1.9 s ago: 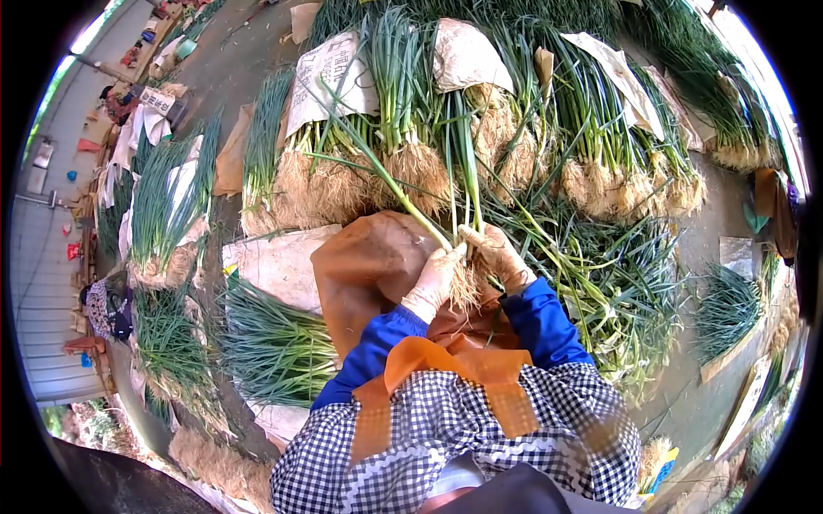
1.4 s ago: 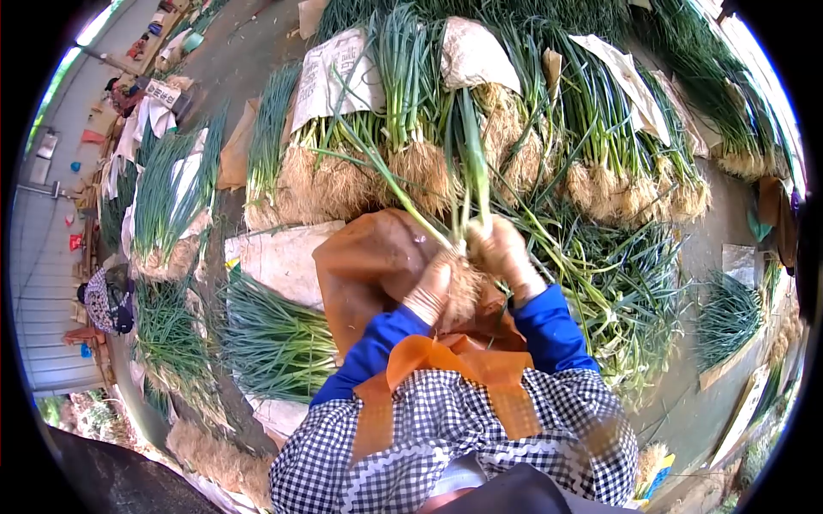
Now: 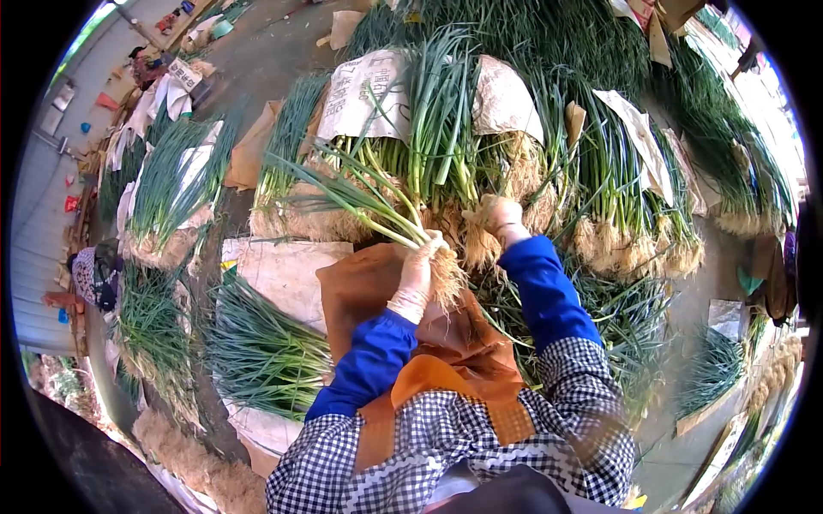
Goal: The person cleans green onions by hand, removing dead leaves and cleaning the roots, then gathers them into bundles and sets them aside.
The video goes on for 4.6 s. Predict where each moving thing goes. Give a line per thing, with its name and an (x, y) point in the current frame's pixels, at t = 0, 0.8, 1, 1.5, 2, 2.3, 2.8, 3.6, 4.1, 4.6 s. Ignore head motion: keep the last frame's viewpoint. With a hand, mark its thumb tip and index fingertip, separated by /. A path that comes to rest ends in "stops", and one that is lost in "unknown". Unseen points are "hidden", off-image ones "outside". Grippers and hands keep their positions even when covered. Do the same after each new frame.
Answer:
bunch of green onions: (383, 217) (407, 246) (406, 247) (404, 245) (403, 243) (405, 244) (403, 245) (401, 251) (402, 253) (409, 252)
clump of untrimmed green onions: (444, 154) (450, 185) (455, 201) (451, 203) (452, 200) (456, 206) (451, 204) (456, 211) (457, 211) (461, 206)
left hand: (437, 240)/(437, 236) (477, 279)/(481, 275) (478, 279)/(478, 271) (473, 273)/(473, 265) (480, 277)/(476, 263) (474, 278)/(471, 266) (464, 277)/(469, 270) (460, 274)/(458, 264) (470, 275)/(461, 262) (478, 274)/(485, 269)
right hand: (472, 211)/(489, 211) (473, 222)/(477, 231) (526, 277)/(529, 295) (468, 277)/(484, 277) (472, 228)/(479, 226) (492, 267)/(506, 274) (471, 211)/(460, 218) (470, 267)/(482, 267) (495, 260)/(506, 260) (477, 220)/(473, 232)

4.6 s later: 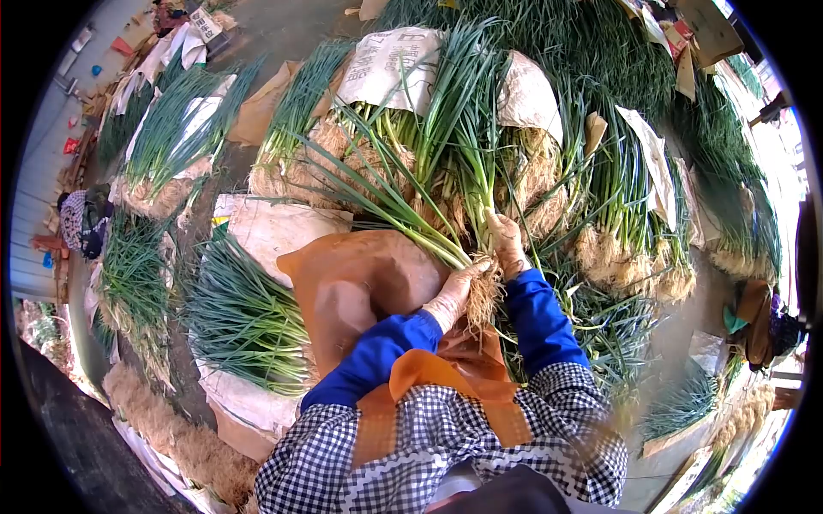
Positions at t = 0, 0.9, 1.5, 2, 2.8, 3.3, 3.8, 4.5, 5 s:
bunch of green onions: (417, 229) (413, 229) (415, 227) (424, 233) (436, 241) (446, 249) (441, 243) (439, 257) (434, 254)
clump of untrimmed green onions: (480, 190) (475, 193) (470, 187) (480, 206) (489, 221) (484, 234) hidden hidden hidden
left hand: (484, 262)/(491, 258) (476, 263)/(479, 257) (481, 266)/(481, 257) (482, 261)/(484, 257) (488, 282)/(493, 282) (497, 286)/(508, 285) (479, 275)/(487, 271) (474, 296)/(484, 289) (467, 293)/(474, 282)
right hand: (491, 208)/(484, 219) (495, 229)/(494, 238) (471, 214)/(485, 221) (514, 273)/(526, 264) (538, 272)/(531, 285) (525, 253)/(516, 264) (575, 353)/(574, 346) (478, 249)/(473, 254) (523, 292)/(533, 289)

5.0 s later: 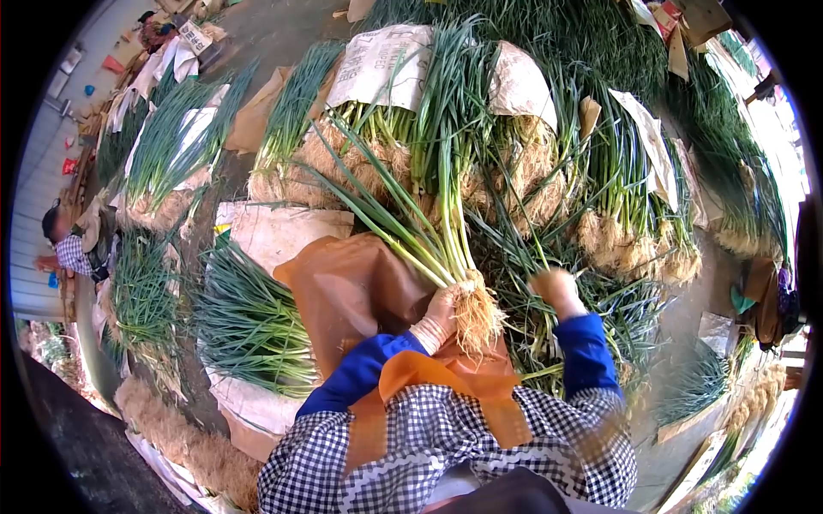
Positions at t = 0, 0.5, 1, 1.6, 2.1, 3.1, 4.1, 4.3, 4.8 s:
bunch of green onions: (432, 247) (432, 246) (434, 236) (433, 243) (429, 243) (169, 107) (410, 224) stops
small clump of green onions: hidden hidden hidden hidden hidden (483, 156) (476, 198) (471, 198) (470, 190)
left hand: (467, 285)/(474, 273) (464, 282)/(474, 273) (447, 273)/(460, 266) (459, 288)/(469, 283) (459, 286)/(468, 281) (321, 214)/(319, 185) (461, 261)/(467, 259) (459, 261)/(463, 259) (467, 262)/(469, 256)
right hand: (526, 281)/(536, 278) (490, 274)/(496, 285) (467, 223)/(453, 235) (537, 293)/(535, 304) (529, 280)/(526, 290) (484, 212)/(482, 208) (490, 206)/(473, 203) (478, 260)/(475, 253) (483, 214)/(482, 205)

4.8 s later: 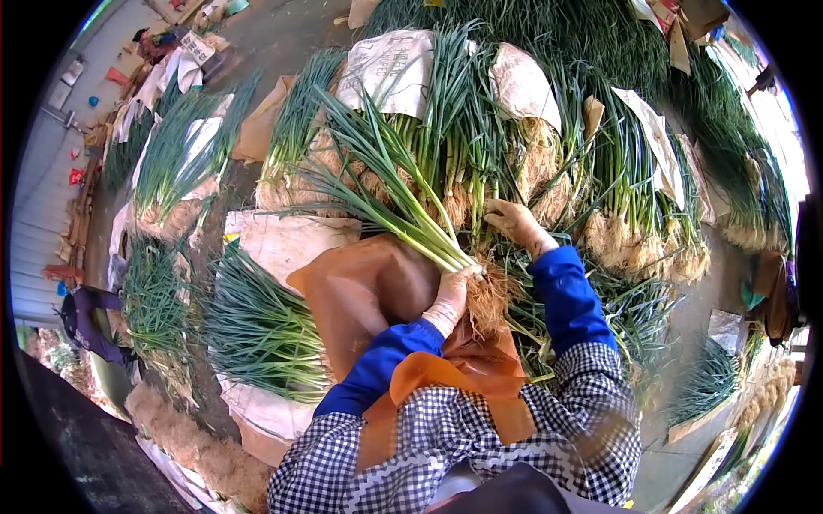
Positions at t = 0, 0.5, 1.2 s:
right hand: (489, 219)/(488, 210) (528, 250)/(530, 252) (537, 298)/(540, 299)

